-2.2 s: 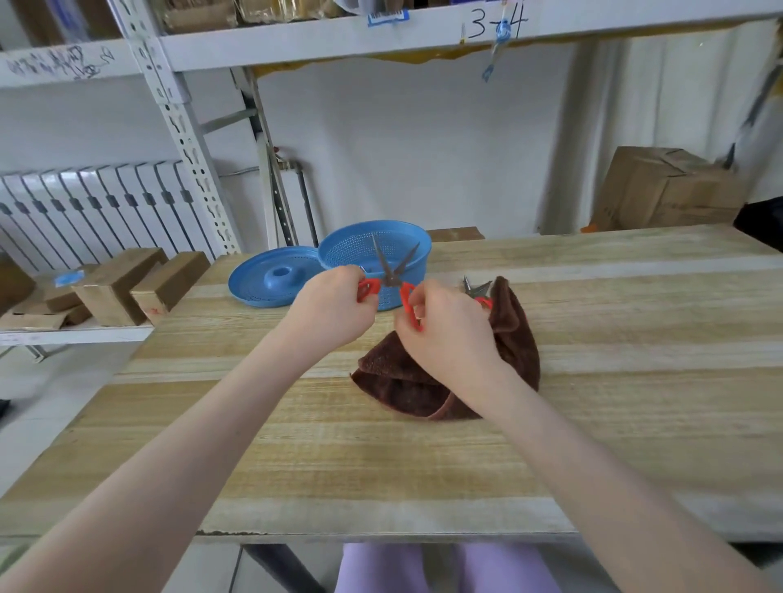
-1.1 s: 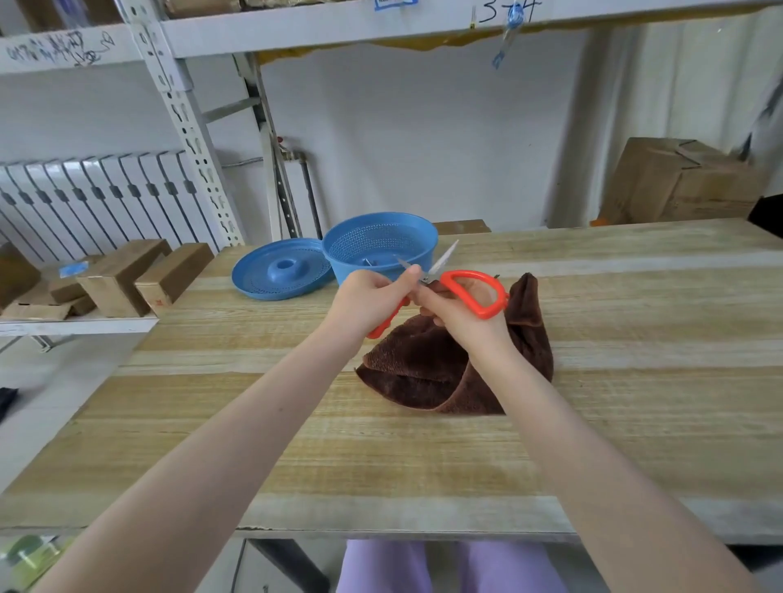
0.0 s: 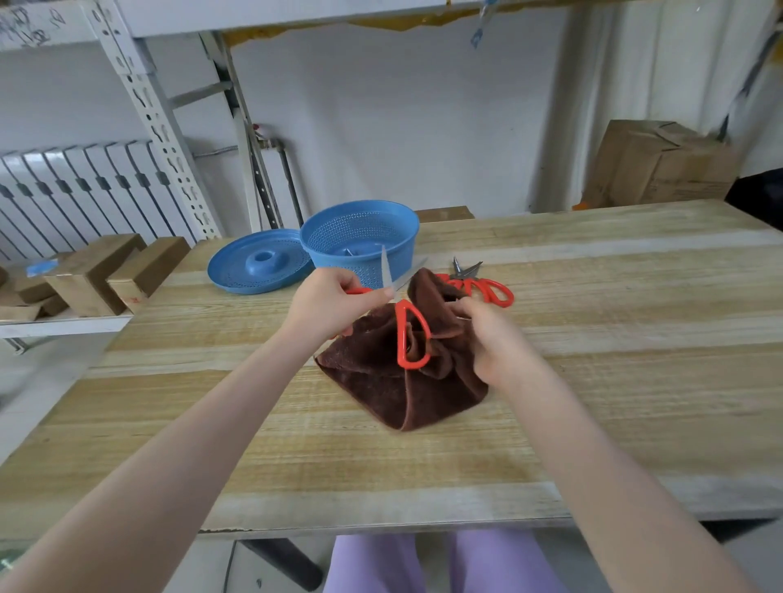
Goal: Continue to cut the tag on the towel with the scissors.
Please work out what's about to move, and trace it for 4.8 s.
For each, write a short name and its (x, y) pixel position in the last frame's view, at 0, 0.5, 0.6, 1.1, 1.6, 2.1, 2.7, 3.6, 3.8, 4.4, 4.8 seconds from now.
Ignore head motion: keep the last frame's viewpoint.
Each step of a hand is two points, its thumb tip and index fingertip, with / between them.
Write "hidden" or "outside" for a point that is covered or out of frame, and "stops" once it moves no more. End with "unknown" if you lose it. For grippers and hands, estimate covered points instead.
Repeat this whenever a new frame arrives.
red-handled scissors: (396, 302) (397, 311) (403, 307) (417, 307) (408, 318) (409, 313) (407, 313) (404, 311) (402, 313) (410, 309) (409, 304)
brown towel: (409, 359) (411, 361) (413, 354) (400, 354) (391, 363) (389, 362) (390, 358) (389, 358) (385, 361) (395, 353) (398, 348)
left hand: (395, 289)/(356, 302) (400, 295)/(358, 306) (405, 294)/(364, 305) (419, 292)/(379, 303) (412, 305)/(380, 315) (415, 308)/(381, 313) (419, 327)/(367, 310) (419, 328)/(360, 310) (416, 326)/(358, 309) (426, 327)/(363, 307) (428, 321)/(363, 305)
right hand: (443, 309)/(426, 309) (446, 318)/(458, 337) (456, 300)/(465, 317) (439, 298)/(410, 302) (417, 301)/(410, 309) (417, 294)/(408, 302) (412, 300)/(412, 319) (408, 298)/(404, 308) (404, 297)/(407, 318) (413, 293)/(415, 305) (417, 288)/(418, 304)

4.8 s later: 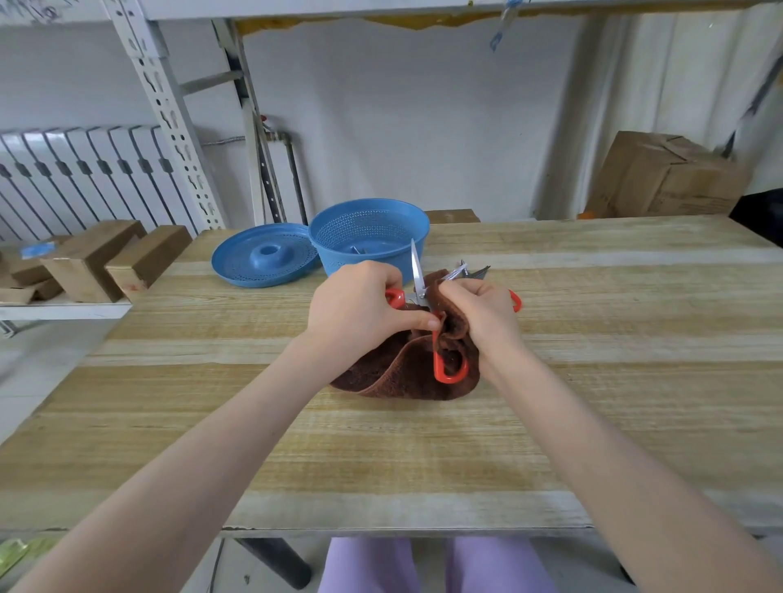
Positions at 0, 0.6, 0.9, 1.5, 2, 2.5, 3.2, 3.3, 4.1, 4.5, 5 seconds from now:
red-handled scissors: (425, 306) (423, 312) (431, 313) (435, 313) (440, 313) (440, 314) (427, 306) (426, 307) (426, 304) (424, 300) (422, 298)
brown towel: (414, 351) (409, 360) (415, 359) (424, 357) (430, 354) (431, 355) (413, 353) (414, 353) (414, 349) stops
left hand: (442, 324)/(378, 305) (440, 328)/(380, 313) (444, 327)/(389, 314) (452, 328)/(392, 314) (458, 328)/(394, 318) (458, 325)/(397, 315) (445, 319)/(384, 307) (446, 320)/(385, 309) (443, 319)/(378, 305) (444, 315)/(384, 304) (442, 311)/(378, 299)
right hand: (431, 290)/(432, 307) (430, 299)/(427, 314) (436, 293)/(431, 309) (438, 295)/(440, 310) (444, 287)/(439, 301) (441, 293)/(441, 311) (431, 287)/(428, 304) (433, 286)/(431, 305) (428, 285)/(424, 296) (428, 280)/(426, 296) (421, 280)/(416, 291)

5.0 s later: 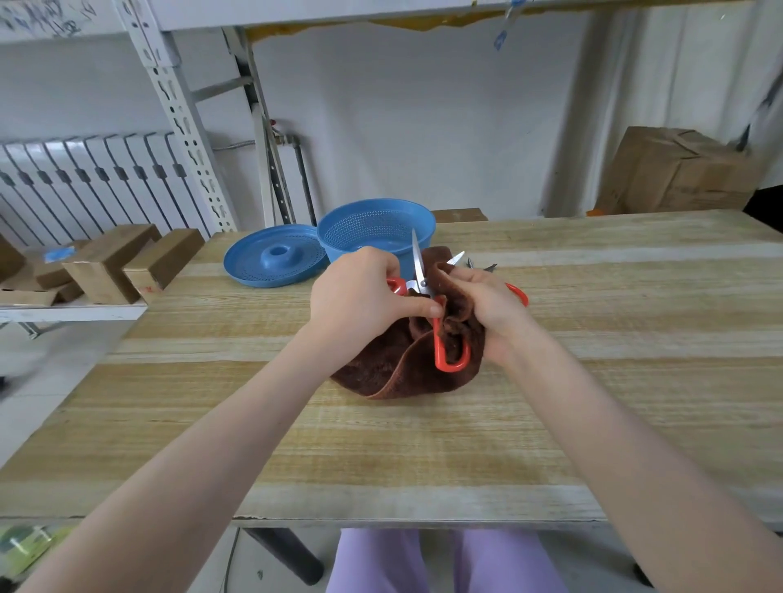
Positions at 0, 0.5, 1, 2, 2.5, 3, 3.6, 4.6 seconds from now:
red-handled scissors: (426, 293) (428, 291) (425, 293) (420, 301) (410, 310) (410, 305) (414, 301) (417, 301)
brown towel: (414, 341) (416, 339) (414, 341) (409, 350) (399, 361) (401, 357) (405, 350) (405, 347)
left hand: (446, 306)/(383, 295) (447, 302)/(387, 293) (445, 305)/(384, 295) (439, 314)/(377, 299) (427, 326)/(362, 305) (431, 322)/(364, 302) (434, 315)/(369, 301) (434, 315)/(369, 297)
right hand: (426, 277)/(421, 288) (429, 268)/(430, 286) (427, 272)/(425, 284) (427, 283)/(423, 299) (421, 293)/(420, 311) (422, 292)/(419, 309) (419, 284)/(415, 295) (420, 280)/(420, 293)

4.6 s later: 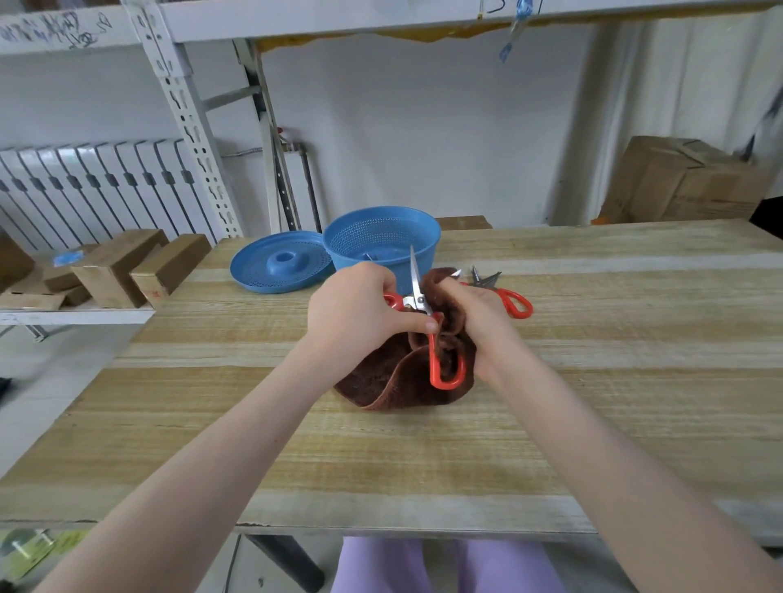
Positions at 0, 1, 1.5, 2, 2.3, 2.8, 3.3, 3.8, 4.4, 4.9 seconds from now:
right hand: (425, 288)/(426, 301) (428, 282)/(425, 297) (422, 291)/(419, 301) (422, 283)/(420, 294) (424, 283)/(421, 296) (428, 294)/(424, 306) (418, 294)/(417, 311) (425, 286)/(416, 297) (429, 272)/(419, 288) (425, 280)/(416, 291)

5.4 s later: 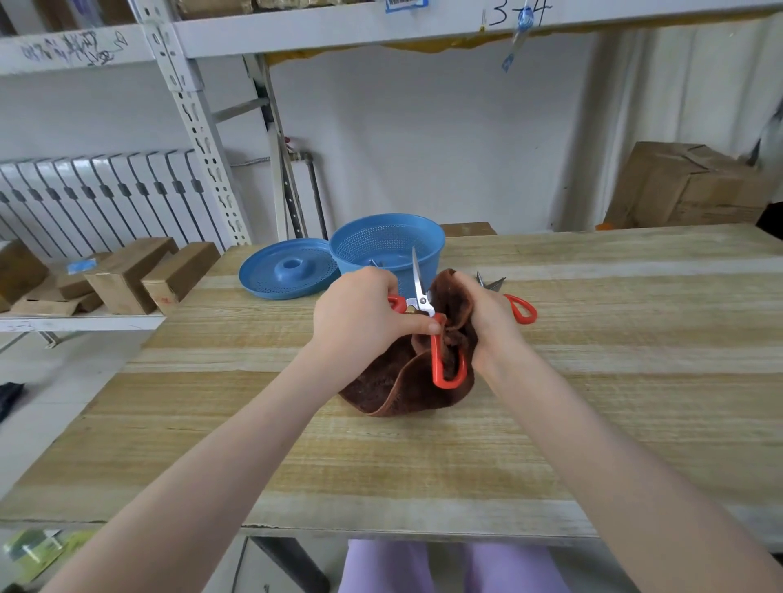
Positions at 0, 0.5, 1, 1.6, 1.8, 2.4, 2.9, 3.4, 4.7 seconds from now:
red-handled scissors: (427, 309) (420, 303) (420, 303) (415, 302) (420, 302) (396, 311) (414, 311) (417, 313) (425, 280)
brown towel: (414, 359) (405, 358) (408, 355) (402, 356) (404, 356) (414, 353) (406, 364) (403, 372) (507, 381)
left hand: (445, 324)/(381, 310) (438, 317)/(374, 301) (439, 317)/(373, 300) (434, 315)/(370, 299) (438, 316)/(373, 301) (413, 323)/(355, 308) (431, 327)/(366, 308) (434, 327)/(373, 308) (445, 296)/(373, 280)
right hand: (435, 279)/(430, 292) (422, 286)/(413, 296) (423, 281)/(414, 295) (418, 286)/(413, 298) (425, 274)/(420, 291) (471, 280)/(461, 286) (432, 291)/(421, 304) (417, 300)/(407, 308) (503, 274)/(491, 288)

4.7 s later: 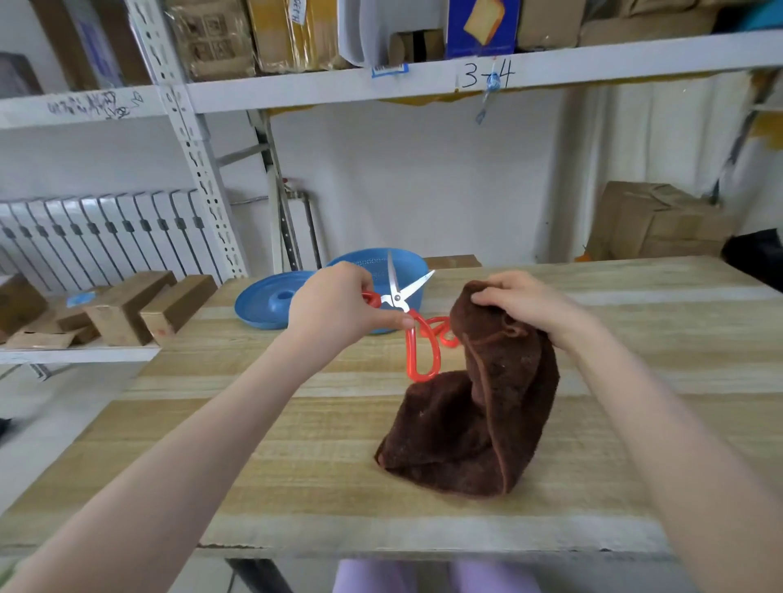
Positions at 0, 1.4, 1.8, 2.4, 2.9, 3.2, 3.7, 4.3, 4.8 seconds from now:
red-handled scissors: (401, 308) (412, 325) (410, 330) (411, 335) (410, 332) (409, 332) (400, 329) (404, 322) (399, 327)
brown towel: (480, 401) (419, 404) (411, 411) (404, 415) (407, 413) (407, 412) (403, 410) (402, 407) (397, 413)
left hand: (420, 323)/(354, 308) (427, 337)/(373, 327) (428, 343)/(372, 331) (427, 341)/(376, 335) (426, 340)/(372, 333) (425, 341)/(369, 334) (419, 339)/(362, 329) (422, 334)/(361, 324) (417, 335)/(363, 330)
right hand: (474, 303)/(463, 315) (434, 325)/(416, 324) (415, 325)/(405, 325) (413, 321)/(409, 328) (415, 317)/(407, 324) (416, 314)/(409, 323) (402, 314)/(398, 324) (410, 301)/(401, 310) (401, 311)/(393, 313)

